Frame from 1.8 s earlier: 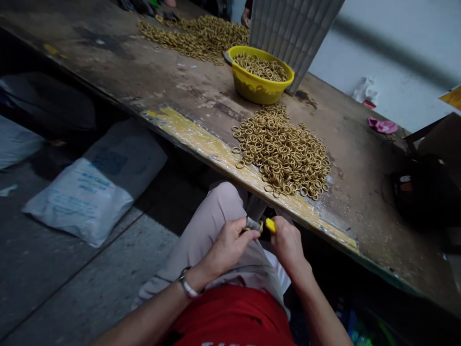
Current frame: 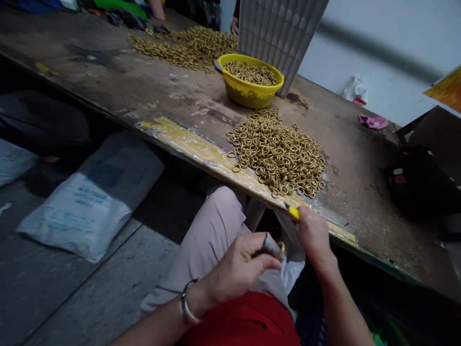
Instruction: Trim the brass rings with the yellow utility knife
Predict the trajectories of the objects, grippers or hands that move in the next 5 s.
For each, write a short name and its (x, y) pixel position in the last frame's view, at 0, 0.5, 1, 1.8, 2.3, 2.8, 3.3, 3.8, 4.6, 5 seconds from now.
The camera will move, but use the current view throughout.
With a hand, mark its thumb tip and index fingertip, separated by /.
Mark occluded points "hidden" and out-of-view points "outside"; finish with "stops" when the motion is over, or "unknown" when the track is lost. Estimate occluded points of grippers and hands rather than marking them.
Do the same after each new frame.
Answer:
yellow utility knife: (294, 212) (275, 195) (307, 184) (278, 231) (272, 226) (276, 195) (290, 208) (279, 228) (281, 193) (287, 211)
handful of brass rings: (244, 236) (247, 241) (257, 215) (249, 225) (246, 225) (241, 234) (247, 234) (248, 226) (245, 234) (246, 236)
brass ring: (281, 250) (259, 229) hidden hidden hidden hidden hidden hidden hidden hidden
brass ring: hidden hidden hidden (266, 218) (260, 219) (254, 219) hidden hidden hidden hidden
left hand: (276, 257)/(271, 261) (263, 224)/(263, 228) (273, 199)/(270, 201) (270, 224)/(262, 230) (263, 231)/(257, 238) (258, 215)/(257, 217) (270, 218)/(269, 224) (269, 225)/(263, 232) (258, 216)/(258, 225) (263, 217)/(266, 220)
right hand: (302, 223)/(294, 220) (286, 201)/(278, 199) (292, 182)/(294, 187) (279, 231)/(269, 230) (281, 221)/(277, 220) (284, 200)/(277, 198) (273, 209)/(270, 217) (286, 232)/(274, 228) (277, 196)/(280, 203) (270, 212)/(270, 214)

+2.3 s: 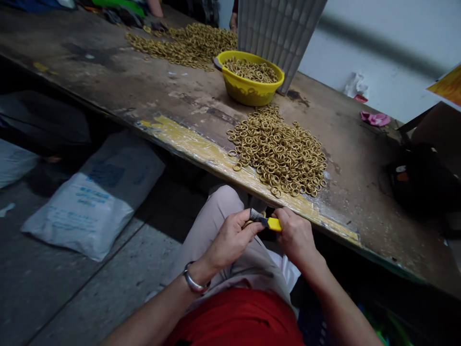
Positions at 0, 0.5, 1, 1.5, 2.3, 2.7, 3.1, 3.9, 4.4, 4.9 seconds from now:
yellow utility knife: (274, 224) (277, 193) (292, 206) (280, 227) (282, 192) (288, 209) (280, 224) (291, 189) (295, 202) (280, 221)
handful of brass rings: (248, 224) (243, 233) (249, 233) (249, 225) (247, 233) (248, 235) (248, 236) (247, 237) (255, 224) hidden
left hand: (265, 229)/(259, 237) (259, 214)/(259, 216) (271, 216)/(271, 223) (270, 224)/(265, 230) (259, 214)/(260, 223) (264, 216)/(267, 219) (270, 219)/(267, 227) (262, 219)/(259, 223) (269, 206)/(270, 208) (272, 214)/(268, 221)
right hand: (283, 220)/(278, 218) (286, 198)/(278, 196) (274, 207)/(272, 215) (288, 230)/(276, 227) (278, 195)/(281, 201) (272, 210)/(271, 212) (284, 226)/(273, 222) (294, 193)/(292, 195) (282, 198)/(281, 203) (284, 223)/(273, 220)

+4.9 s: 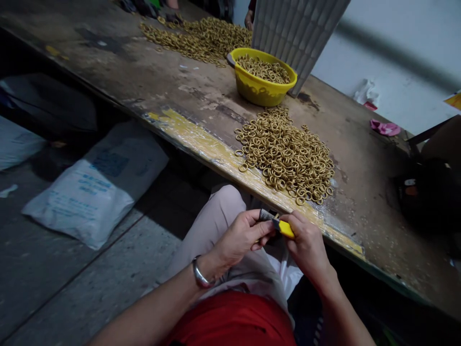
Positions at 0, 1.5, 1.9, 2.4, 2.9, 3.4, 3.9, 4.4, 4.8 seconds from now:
yellow utility knife: (285, 229) (294, 220) (283, 238) (298, 198) (310, 206) (292, 229) (302, 209) (313, 194) (302, 209)
handful of brass rings: hidden (253, 232) (256, 232) (279, 236) hidden hidden hidden hidden hidden
brass ring: (277, 216) (274, 227) (276, 228) (289, 234) hidden hidden hidden hidden hidden
brass ring: hidden hidden hidden hidden (287, 207) (278, 219) (291, 242) hidden hidden
left hand: (279, 222)/(273, 228) (273, 235)/(272, 237) (274, 233)/(270, 241) (287, 242)/(283, 238) (282, 213)/(281, 213) (283, 224)/(279, 230) (285, 245)/(280, 254) (277, 216)/(277, 223) (282, 216)/(280, 217)
right hand: (288, 230)/(277, 227) (279, 221)/(284, 236) (291, 245)/(283, 243) (303, 203)/(298, 203) (293, 202)/(292, 210) (288, 227)/(280, 226) (309, 220)/(303, 217) (303, 194)/(304, 200) (288, 202)/(291, 211)

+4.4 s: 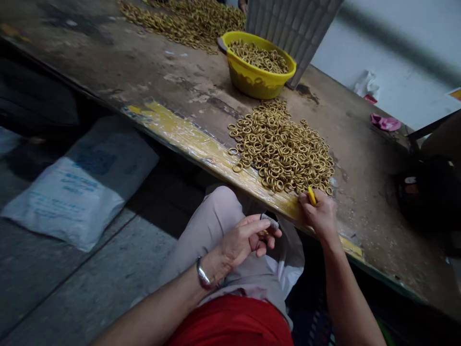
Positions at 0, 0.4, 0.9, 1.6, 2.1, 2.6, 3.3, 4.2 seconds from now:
yellow utility knife: (312, 196) (301, 215) (299, 234) (304, 233) (296, 239) (282, 242) (299, 236) (303, 245)
brass ring: hidden (282, 214) (275, 222) (277, 233) (275, 235) (274, 231) (270, 239) (270, 246)
left hand: (274, 223)/(274, 230) (279, 222)/(277, 223) (276, 230)/(271, 230) (275, 235)/(269, 236) (278, 242)/(274, 241) (275, 242)/(271, 242) (271, 248)/(266, 247) (271, 245)/(264, 251)
right hand: (302, 196)/(303, 202) (286, 208)/(290, 216) (285, 227)/(281, 231) (283, 231)/(278, 233) (284, 234)/(276, 230) (293, 244)/(277, 231) (276, 239)/(271, 238) (276, 246)/(276, 241)

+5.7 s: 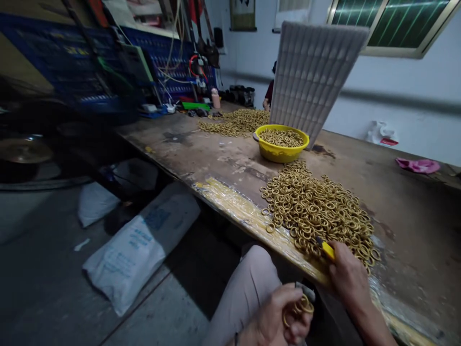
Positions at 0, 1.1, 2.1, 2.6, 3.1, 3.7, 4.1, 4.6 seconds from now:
yellow utility knife: (328, 250) (348, 309) (333, 276) (354, 309) (348, 326) (323, 333) (354, 283) (339, 267)
handful of brass rings: (296, 309) (306, 298) (292, 307) (286, 319) (296, 325) (297, 320) (304, 338) (294, 310)
brass ring: hidden (325, 295) (304, 294) hidden hidden hidden hidden hidden
brass ring: hidden hidden hidden (327, 303) (321, 324) (316, 312) (328, 337) (303, 297)
left hand: (305, 291)/(308, 306) (333, 304)/(322, 303) (303, 290)/(302, 301) (301, 314)/(300, 304) (317, 335)/(315, 325) (317, 323)/(310, 324) (326, 342)/outside (304, 287)/(306, 299)
right hand: (339, 263)/(327, 248) (335, 303)/(324, 294) (324, 279)/(328, 288) (335, 301)/(338, 312) (329, 318)/(332, 328) (335, 342)/(326, 340) (363, 299)/(354, 292) (328, 269)/(332, 277)

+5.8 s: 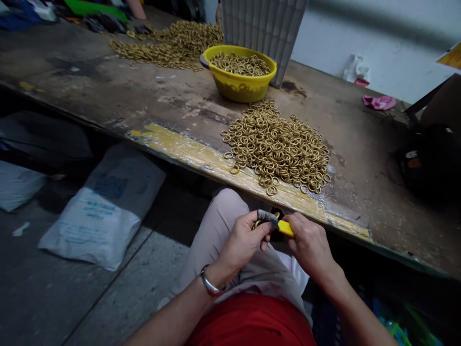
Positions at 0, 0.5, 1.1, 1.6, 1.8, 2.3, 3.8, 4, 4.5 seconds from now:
yellow utility knife: (285, 228) (283, 227) (289, 201) (296, 184) (305, 192) (296, 211) (282, 195) (293, 200) (301, 219)
handful of brass rings: (256, 225) (255, 223) (250, 224) (253, 219) (261, 217) (264, 230) (249, 219) (255, 221) (264, 237)
brass ring: hidden hidden hidden hidden (284, 191) (278, 210) (257, 209) hidden hidden
brass ring: hidden hidden hidden (272, 188) (272, 188) (272, 188) hidden (271, 206) (277, 218)
left hand: (276, 222)/(273, 226) (271, 220)/(268, 225) (268, 220)/(261, 229) (262, 203)/(266, 212) (275, 200)/(273, 205) (281, 217)/(281, 218) (260, 205)/(263, 206) (266, 204)/(267, 209) (278, 223)/(277, 226)
right hand: (293, 232)/(284, 230) (291, 225)/(283, 224) (294, 204)/(285, 201) (293, 188)/(292, 190) (289, 188)/(290, 196) (281, 207)/(280, 212) (276, 197)/(277, 203) (278, 202)/(278, 210) (285, 216)/(280, 222)

